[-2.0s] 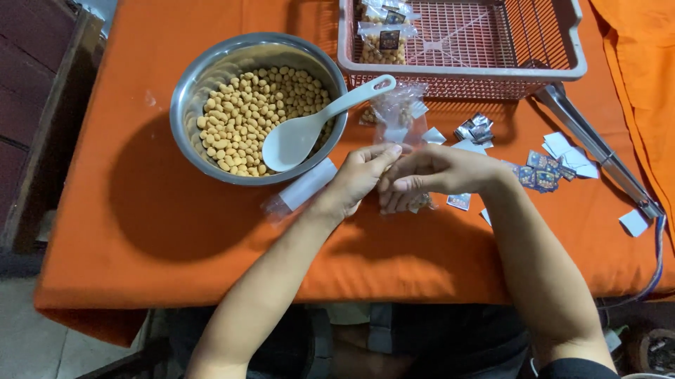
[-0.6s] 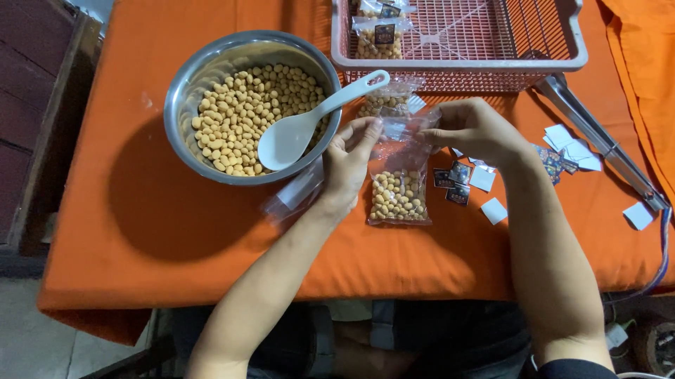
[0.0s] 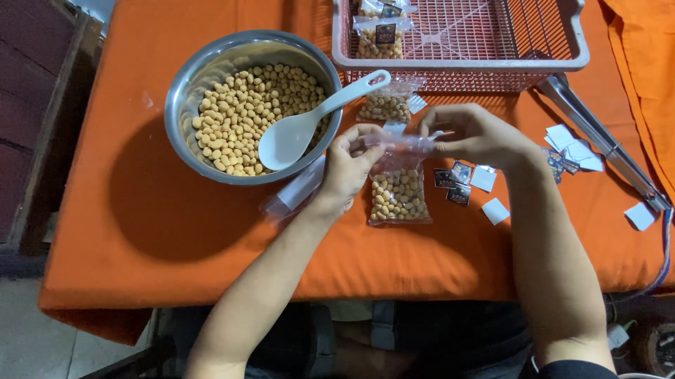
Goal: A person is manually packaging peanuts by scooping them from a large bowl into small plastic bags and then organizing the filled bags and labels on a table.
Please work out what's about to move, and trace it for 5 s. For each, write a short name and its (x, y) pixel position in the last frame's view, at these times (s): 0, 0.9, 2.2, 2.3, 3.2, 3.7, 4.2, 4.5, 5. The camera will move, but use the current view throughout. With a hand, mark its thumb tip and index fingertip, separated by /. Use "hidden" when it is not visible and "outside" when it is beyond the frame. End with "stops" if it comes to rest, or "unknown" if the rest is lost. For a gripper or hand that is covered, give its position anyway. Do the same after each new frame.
clear bag of peanuts: (399, 189) (400, 196) (397, 182) (397, 181) (401, 178) (399, 178) (398, 174) (402, 169) (399, 166)
left hand: (380, 148)/(382, 134) (378, 178)/(408, 142) (376, 151)/(382, 137) (376, 147)/(380, 134) (371, 153)/(384, 151) (378, 158)/(391, 144) (382, 149)/(392, 139) (380, 150)/(391, 149) (388, 142)/(393, 132)
right hand: (424, 155)/(422, 148) (413, 172)/(406, 160) (412, 144)/(408, 141) (414, 159)/(410, 142) (422, 160)/(419, 150) (415, 153)/(409, 146) (414, 160)/(410, 148) (419, 150)/(411, 144) (417, 158)/(408, 143)

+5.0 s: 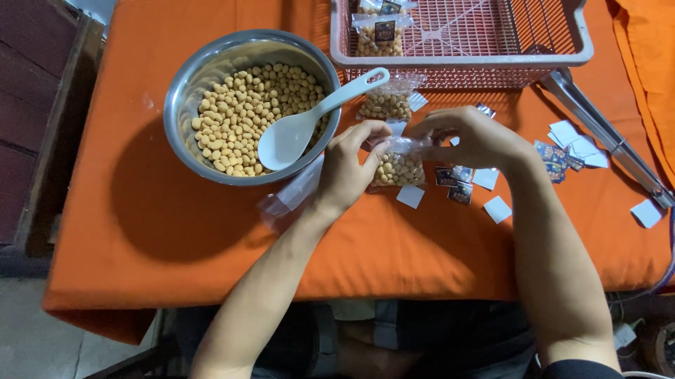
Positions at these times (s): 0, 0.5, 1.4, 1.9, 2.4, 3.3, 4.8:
clear bag of peanuts: (399, 165) (406, 161) (401, 179) stops
small black printed label: hidden hidden hidden (500, 157) (494, 161) (460, 144) (450, 164)
left hand: (387, 141)/(392, 131) (396, 148)/(399, 125) (397, 156)/(401, 148) (398, 157)/(402, 149) (398, 156)/(405, 147) (397, 160)/(405, 149) (395, 155)/(396, 143)
right hand: (416, 157)/(407, 142) (421, 145)/(419, 141) (493, 170)/(502, 153) (498, 169)/(502, 152) (501, 162)/(503, 153) (471, 153)/(470, 111) (461, 156)/(460, 147)

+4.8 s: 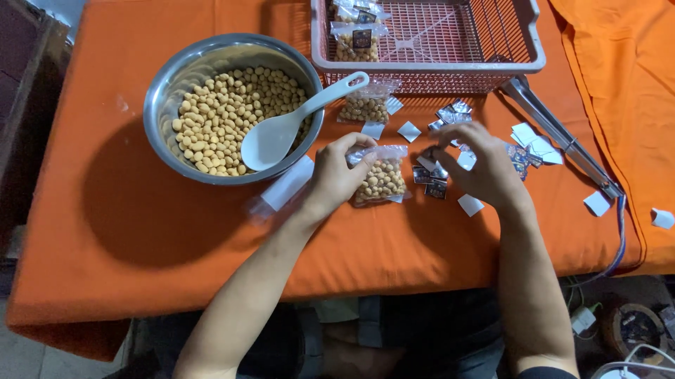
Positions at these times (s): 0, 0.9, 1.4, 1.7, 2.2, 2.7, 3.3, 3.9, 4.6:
clear bag of peanuts: (381, 176) (392, 178) (389, 182) (388, 183) (388, 185) (390, 186) (394, 184) (399, 14) (359, 49)
small black printed label: (426, 162) (410, 158) (392, 168) (388, 168) (390, 166) (394, 169) (399, 174) (403, 3) (363, 51)
left hand: (375, 155)/(375, 143) (379, 161)/(380, 152) (376, 167)/(380, 152) (377, 168)/(382, 152) (379, 169)/(385, 153) (385, 171)/(389, 152) (387, 173)/(393, 146) (375, 181)/(384, 153) (374, 176)/(376, 159)
right hand: (436, 154)/(435, 146) (416, 157)/(414, 151) (398, 168)/(401, 136) (394, 167)/(399, 135) (394, 165)/(400, 139) (394, 168)/(395, 146) (397, 190)/(394, 142) (404, 27)/outside (369, 99)/(374, 88)

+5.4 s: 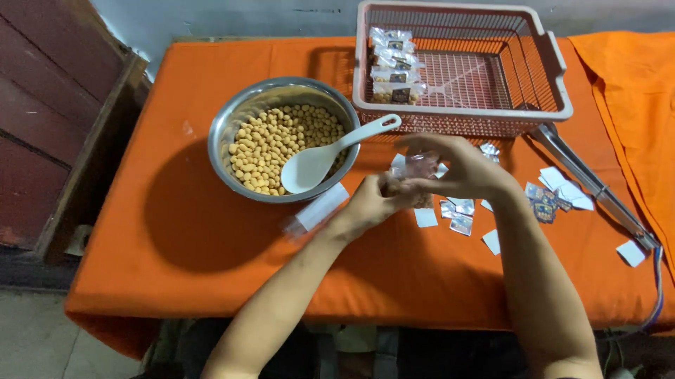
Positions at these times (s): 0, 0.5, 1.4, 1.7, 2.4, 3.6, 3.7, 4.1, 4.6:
clear bag of peanuts: (415, 187) (418, 210) (415, 210) (416, 223) (406, 212) (408, 209) (406, 203) stops
left hand: (418, 194)/(404, 203) (446, 213)/(441, 212) (440, 218)/(438, 204) (426, 202)/(424, 207) (404, 174)/(410, 178) (412, 182)/(418, 185) (412, 181)/(409, 172) (385, 168)/(389, 165) (389, 152)/(394, 145)
right hand: (403, 188)/(394, 146) (403, 204)/(391, 160) (432, 134)/(434, 109) (410, 135)/(413, 123) (391, 208)/(387, 227) (418, 177)/(414, 168) (414, 178)/(411, 167) (420, 162)/(425, 162) (421, 164)/(424, 164)

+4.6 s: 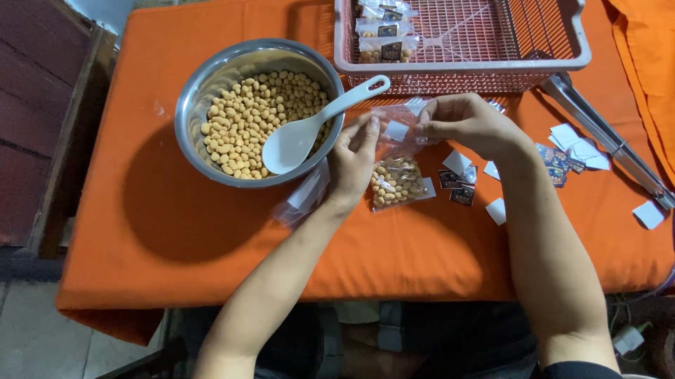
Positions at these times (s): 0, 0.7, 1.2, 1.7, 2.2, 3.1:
left hand: (377, 119)/(383, 111) (370, 159)/(392, 148) (375, 149)/(387, 120) (376, 140)/(377, 126) (377, 147)/(381, 143) (384, 146)/(387, 130)
right hand: (414, 131)/(417, 131) (408, 138)/(403, 135) (419, 142)/(412, 130) (419, 144)/(413, 128) (420, 156)/(416, 141) (415, 148)/(409, 137)

